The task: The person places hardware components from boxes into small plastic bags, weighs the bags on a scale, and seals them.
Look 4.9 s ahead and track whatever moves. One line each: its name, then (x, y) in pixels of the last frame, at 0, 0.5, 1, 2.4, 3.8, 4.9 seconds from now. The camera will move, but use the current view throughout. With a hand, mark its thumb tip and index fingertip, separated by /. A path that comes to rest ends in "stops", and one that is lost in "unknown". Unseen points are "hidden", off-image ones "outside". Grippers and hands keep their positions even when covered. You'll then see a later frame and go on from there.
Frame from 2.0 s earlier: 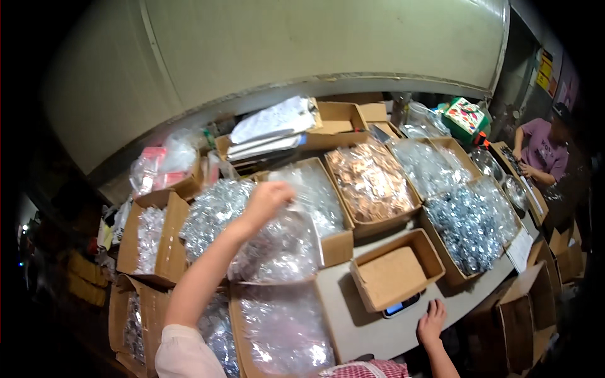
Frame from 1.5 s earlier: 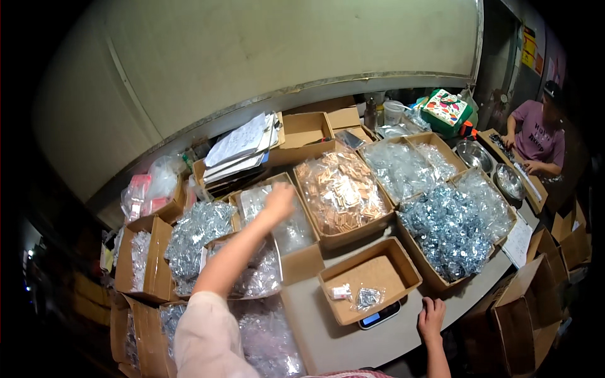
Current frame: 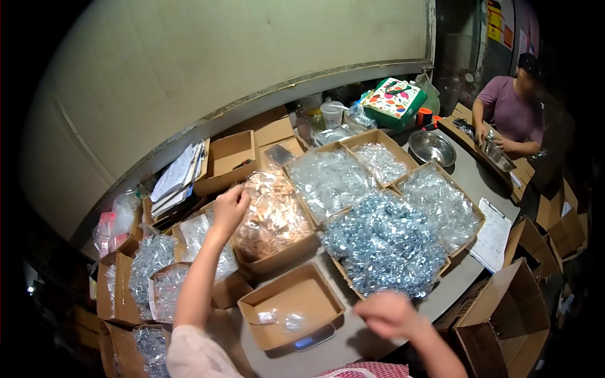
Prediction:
small bag of wooden dowels: (251, 193) (270, 215) (294, 306) (310, 301) stops
small clear bag of metal fasteners: hidden hidden hidden hidden (446, 198) (299, 298)
left hand: (248, 192)/(246, 195) (276, 215)/(265, 215) (291, 299)/(294, 298) (288, 279)/(291, 276) (290, 309)/(288, 302) (295, 304)/(298, 298)
right hand: (369, 316)/(358, 310) (327, 173)/(323, 167) (340, 181)/(342, 179) (388, 160)/(382, 155) (448, 180)/(443, 187) (403, 191)/(404, 196)

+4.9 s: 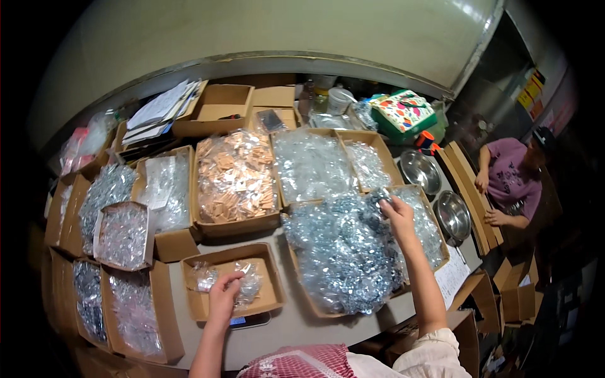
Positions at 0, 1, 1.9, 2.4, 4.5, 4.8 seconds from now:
small bag of bluish metal fittings: (380, 200) (233, 289) (233, 289) hidden hidden hidden
small bag of flat metal brackets: hidden hidden hidden hidden (86, 315) (98, 333)
left hand: (238, 281)/(242, 275) (136, 233)/(135, 233) (139, 282)/(139, 284) (127, 283)/(132, 278) (97, 312)/(94, 295) (104, 326)/(97, 302)
right hand: (382, 203)/(381, 207) (312, 293)/(307, 289) (269, 331)/(267, 329) (270, 331)/(266, 330) (169, 336)/(161, 325) (129, 337)/(127, 323)

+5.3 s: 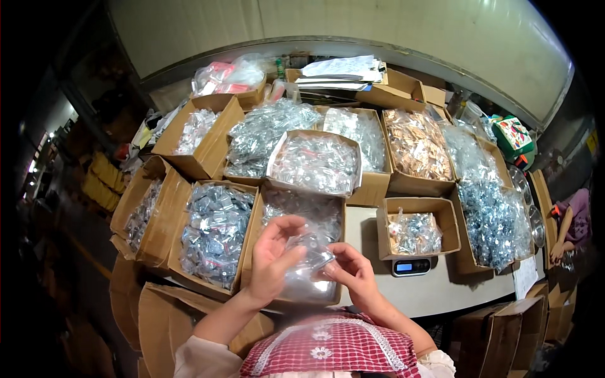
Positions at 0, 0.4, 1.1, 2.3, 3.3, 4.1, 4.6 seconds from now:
small bag of flat metal brackets: (312, 252) (317, 262) (316, 260) (400, 238) (439, 235) hidden hidden
small bag of steel hardware: hidden hidden hidden (160, 195) (395, 257) (414, 247) hidden
left hand: (306, 252)/(300, 221) (315, 256)/(311, 227) (304, 253)/(310, 228) (167, 205)/(158, 199) (315, 295)/(317, 284) (191, 376)/(191, 370) (225, 372)/(223, 365)
right hand: (329, 266)/(324, 251) (336, 268)/(324, 258) (332, 257)/(321, 256) (406, 236)/(401, 227) (405, 246)/(396, 244) (376, 313)/(370, 314) outside

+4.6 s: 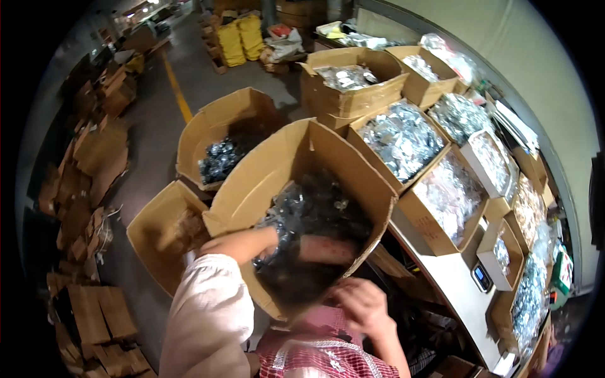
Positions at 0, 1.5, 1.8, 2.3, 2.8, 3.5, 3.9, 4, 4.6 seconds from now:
small bag of black plastic parts: (280, 238) (348, 237) (385, 272) (332, 221) (330, 308) outside outside outside outside
small bag of round black feet: hidden hidden hidden (252, 147) (285, 200) outside outside outside outside
left hand: (262, 256)/(264, 248) (235, 169)/(235, 173) (261, 198)/(253, 186) (251, 155)/(257, 147) (270, 236)/(293, 196) outside outside outside outside
right hand: (346, 302)/(338, 290) (344, 225)/(363, 210) (384, 256)/(407, 249) (331, 210)/(363, 196) (317, 312)/(371, 280) outside outside outside outside

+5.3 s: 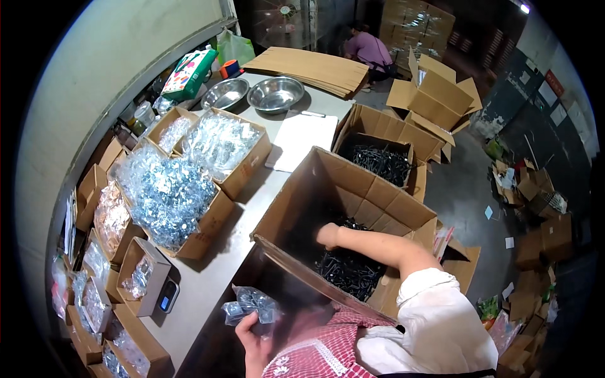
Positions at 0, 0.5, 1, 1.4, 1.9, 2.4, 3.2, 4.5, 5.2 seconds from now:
small bag of black plastic parts: (259, 304) (254, 296) (361, 251) (352, 211) (331, 205) (329, 204) (343, 204) (381, 277) (370, 269)
small bag of round black feet: (242, 308) (236, 294) (346, 246) (340, 210) (316, 202) (315, 205) (330, 201) (382, 255) (371, 261)
black hex key: hidden (344, 236) (362, 194) (361, 198) hidden hidden hidden hidden hidden
thin black metal tool: hidden hidden hidden hidden hidden (398, 162) (416, 140) hidden hidden
left hand: (252, 315)/(257, 300) (244, 306)/(256, 282) (357, 270)/(374, 231) (358, 223)/(353, 206) (329, 211)/(322, 189) (331, 212)/(330, 199) (344, 209)/(348, 203) (375, 260)/(390, 259) (367, 278)/(373, 267)
right hand: (329, 247)/(326, 243) (334, 239)/(344, 237) (369, 201)/(355, 203) (374, 214)/(362, 193) (375, 222)/(359, 210) (402, 163)/(402, 161) (413, 140)/(412, 145) (481, 287)/(482, 279) (417, 248)/(417, 248)

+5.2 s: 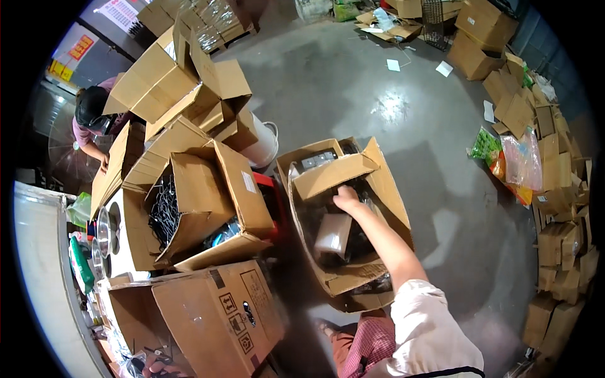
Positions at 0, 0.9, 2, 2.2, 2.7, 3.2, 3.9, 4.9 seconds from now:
small bag of black plastic parts: (149, 366) (324, 347) hidden hidden hidden outside outside (94, 272)
small bag of round black feet: (138, 365) (314, 340) hidden hidden hidden outside outside (92, 272)
clear zip bag of dark parts: (338, 192) (328, 336) hidden hidden hidden outside outside (96, 271)
clear bag of long screws: hidden hidden hidden hidden hidden outside (97, 304) (95, 236)
left hand: (145, 376)/(145, 366) (331, 350)/(343, 322) (340, 349)/(349, 339) (341, 344)/(350, 331) (286, 376)/(293, 361) outside outside (90, 273)/(92, 269)
right hand: (330, 198)/(335, 193) outside/(346, 369) (390, 274)/(392, 268) (387, 274)/(388, 268) outside outside (106, 302)/(107, 294) (157, 253)/(150, 234)

